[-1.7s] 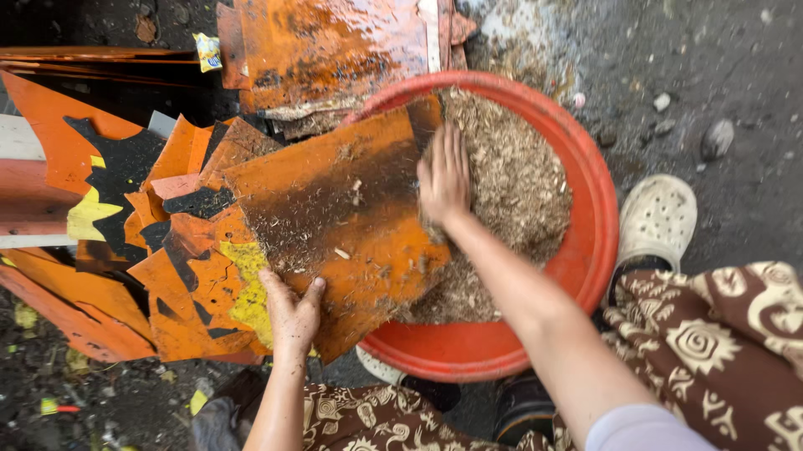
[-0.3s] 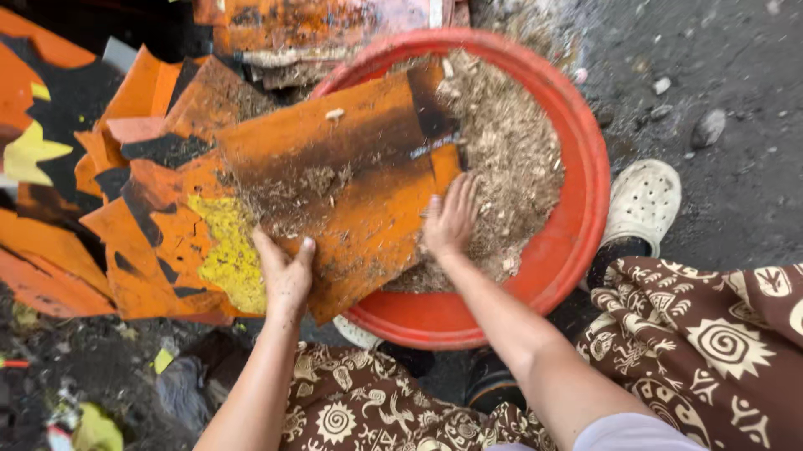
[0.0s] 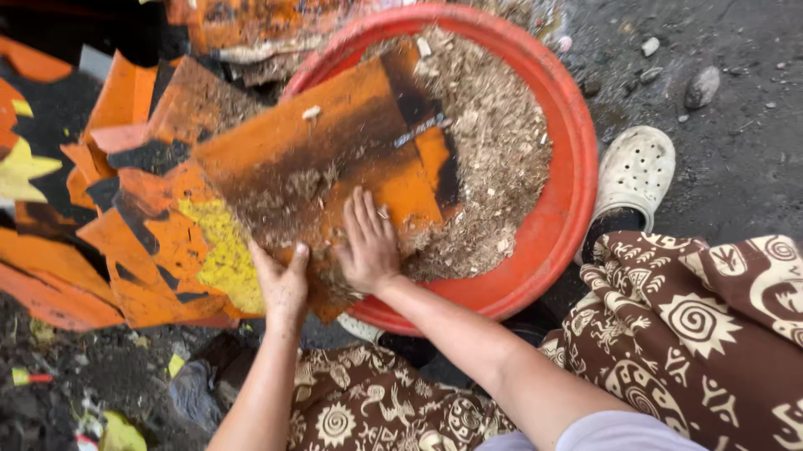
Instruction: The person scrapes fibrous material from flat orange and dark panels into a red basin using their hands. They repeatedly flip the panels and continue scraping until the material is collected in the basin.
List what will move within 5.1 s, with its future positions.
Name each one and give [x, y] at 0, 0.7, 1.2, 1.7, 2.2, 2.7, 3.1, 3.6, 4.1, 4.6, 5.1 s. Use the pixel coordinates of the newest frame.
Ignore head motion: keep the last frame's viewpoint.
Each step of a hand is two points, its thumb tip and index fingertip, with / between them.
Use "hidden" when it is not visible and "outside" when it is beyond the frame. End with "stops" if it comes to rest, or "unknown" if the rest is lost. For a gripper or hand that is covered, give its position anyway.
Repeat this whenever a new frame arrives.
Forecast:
orange and dark flat panel: [329, 178] [340, 152] [328, 206] [361, 184] [361, 193] [343, 190] [341, 186] [339, 185] [339, 194] stops
handful of wood shavings: [361, 251] [496, 171] [501, 164] [485, 147] [395, 135] [345, 140] [344, 117] [309, 151] [323, 220] [311, 222] [280, 213]
left hand: [301, 248]/[249, 234] [234, 221]/[226, 200] [245, 244]/[238, 219] [287, 249]/[290, 237] [312, 248]/[295, 236] [305, 253]/[286, 242] [304, 253]/[285, 242] [305, 251]/[282, 240] [306, 252]/[281, 241] [306, 251]/[280, 240] [305, 250]/[287, 240]
right hand: [337, 242]/[351, 200] [475, 199]/[485, 144] [480, 169]/[498, 144] [457, 163]/[493, 114] [379, 165]/[388, 124] [346, 166]/[342, 139] [340, 144]/[332, 125] [321, 174]/[305, 151] [330, 235]/[311, 214] [318, 230]/[298, 221] [278, 224]/[257, 221]

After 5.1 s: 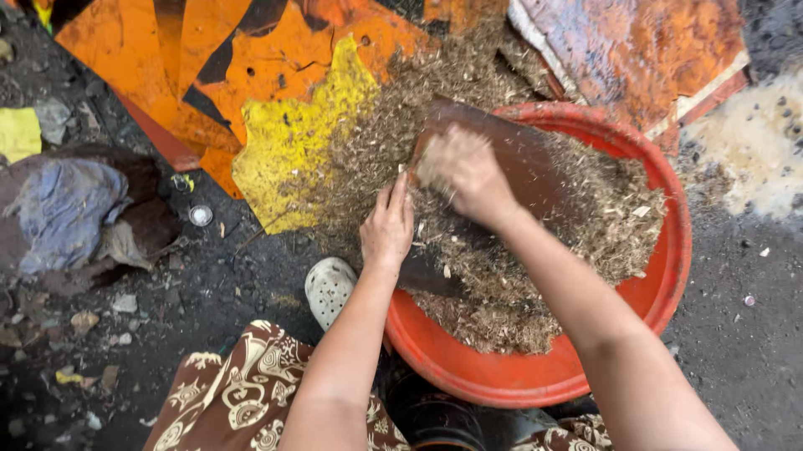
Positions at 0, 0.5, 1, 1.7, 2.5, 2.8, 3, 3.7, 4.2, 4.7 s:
orange and dark flat panel: [492, 203] [497, 205] [502, 211] [501, 203] [521, 204] [522, 234] [530, 222] [522, 217] [521, 222] [516, 216]
handful of wood shavings: [448, 159] [476, 110] [477, 153] [591, 155] [528, 163] [482, 246] [484, 212] [442, 295] [507, 294] [522, 201]
left hand: [407, 197]/[400, 170] [407, 197]/[400, 174] [413, 204]/[408, 180] [421, 206]/[414, 180] [421, 204]/[418, 175] [424, 200]/[416, 174] [440, 173]/[431, 153] [455, 163]/[445, 145] [456, 163]/[444, 135] [458, 163]/[437, 144]
right hand: [429, 161]/[421, 137] [442, 136]/[447, 117] [460, 171]/[474, 144] [568, 171]/[577, 138] [502, 172]/[512, 148] [461, 250]/[451, 229] [468, 211]/[471, 184] [433, 304]/[424, 287] [497, 289]/[502, 265] [508, 212]/[519, 186]

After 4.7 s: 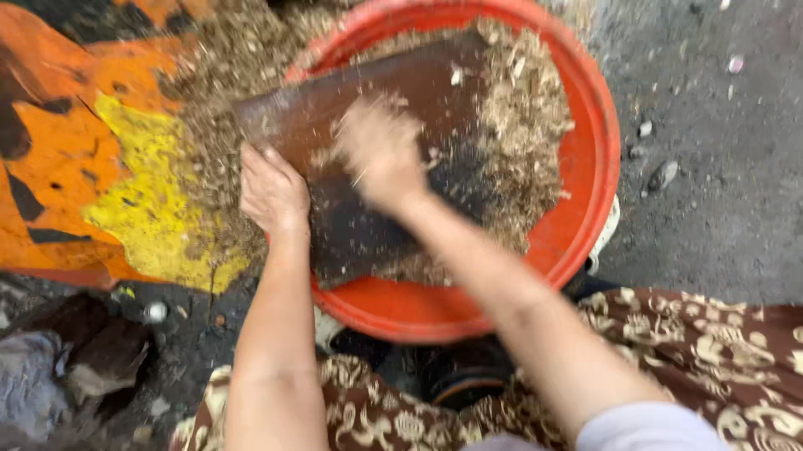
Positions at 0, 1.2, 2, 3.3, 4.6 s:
orange and dark flat panel: [376, 153] [367, 168] [432, 177] [425, 195] [466, 224]
handful of wood shavings: [370, 135] [507, 168] [499, 112] [540, 68] [505, 122]
left hand: [271, 144]/[244, 137] [265, 154]/[218, 138] [382, 151]/[362, 64] [339, 203]/[335, 165] [436, 207]/[452, 118]
right hand: [364, 154]/[356, 122] [474, 164]/[501, 129] [498, 121]/[515, 55] [542, 47]/[543, 34] [489, 140]/[531, 92]

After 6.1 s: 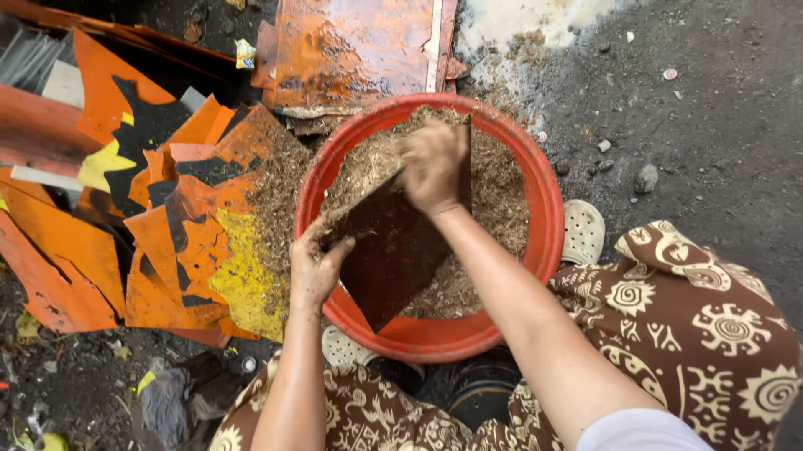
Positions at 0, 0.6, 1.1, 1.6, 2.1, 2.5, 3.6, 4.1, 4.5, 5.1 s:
orange and dark flat panel: [395, 232] [366, 230] [373, 236] [374, 220] [369, 211] [371, 216] [373, 220] [374, 220] [378, 221] [377, 208]
handful of wood shavings: [424, 148] [465, 192] [408, 202] [342, 200] [363, 221] [432, 227] [340, 190] [379, 193] [422, 169] [498, 200]
left hand: [350, 238]/[343, 210] [277, 231]/[261, 221] [335, 265]/[288, 258] [356, 260]/[322, 261] [353, 255]/[318, 255] [349, 258]/[316, 255] [348, 265]/[319, 264] [350, 264]/[323, 260] [355, 266]/[326, 264] [345, 201]/[318, 178]
right hand: [407, 153]/[405, 146] [458, 208]/[477, 172] [407, 232]/[412, 189] [344, 222]/[322, 212] [355, 241]/[344, 227] [414, 245]/[416, 211] [336, 225]/[333, 186] [358, 224]/[363, 179] [392, 200]/[411, 157] [457, 231]/[479, 186]

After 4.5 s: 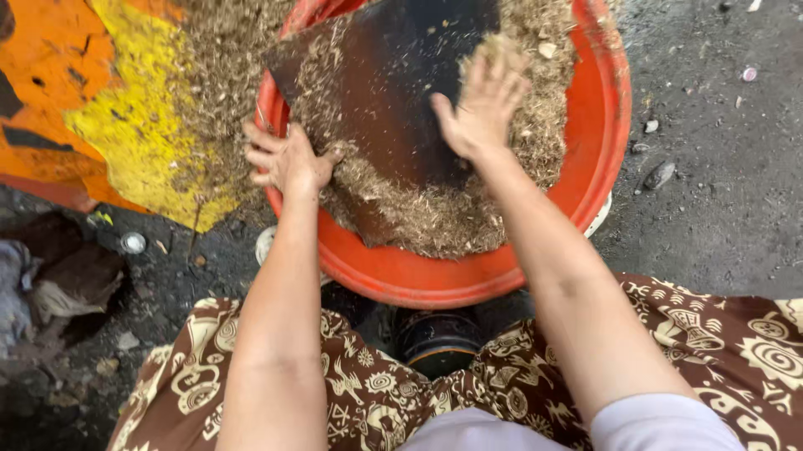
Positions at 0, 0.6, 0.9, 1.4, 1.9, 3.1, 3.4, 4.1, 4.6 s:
orange and dark flat panel: [386, 106] [404, 94] [404, 98] [367, 75] [348, 125] [362, 134] [359, 130] stops
handful of wood shavings: [492, 69] [543, 148] [512, 185] [450, 210] [420, 102] [473, 39] [422, 121] [401, 39] [397, 72]
left hand: [337, 155]/[292, 136] [366, 62]/[337, 1] [371, 40]/[332, 3] [265, 43]/[222, 45] [305, 162]/[221, 110] [336, 166]/[237, 106] [335, 163]/[237, 105] [340, 156]/[236, 99] [342, 157]/[244, 99]
right hand: [431, 92]/[484, 43] [484, 165]/[528, 119] [460, 230]/[503, 159] [441, 211]/[473, 180] [435, 114]/[477, 70] [441, 48]/[457, 17] [399, 136]/[411, 95] [376, 47]/[403, 29] [392, 86]/[397, 69]

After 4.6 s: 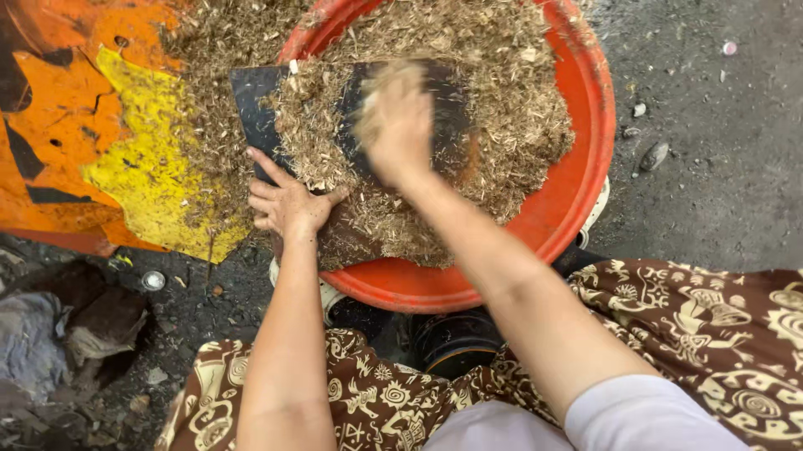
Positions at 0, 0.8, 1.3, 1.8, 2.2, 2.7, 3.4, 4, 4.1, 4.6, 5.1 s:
orange and dark flat panel: [358, 160] [361, 163] [369, 177] [365, 160] [364, 161] [362, 161] [360, 167] [337, 156] [348, 178] [345, 169] [339, 176]
handful of wood shavings: [389, 106] [461, 210] [477, 216] [470, 105] [443, 129] [431, 127] [387, 89] [358, 186] [384, 217] [388, 219] [282, 102]
left hand: [346, 194]/[245, 155] [343, 199]/[244, 164] [351, 200]/[250, 160] [348, 194]/[246, 152] [344, 192]/[239, 155] [343, 192]/[239, 153] [340, 199]/[241, 158] [331, 197]/[226, 156] [331, 199]/[231, 158] [332, 203]/[234, 164] [264, 236]/[255, 222]
right hand: [386, 122]/[388, 103] [434, 214]/[443, 176] [459, 192]/[481, 157] [443, 115]/[460, 77] [432, 158]/[434, 126] [415, 139]/[415, 104] [362, 100]/[378, 50] [357, 185]/[335, 147] [364, 225]/[352, 187] [378, 232]/[359, 202] [262, 114]/[259, 67]

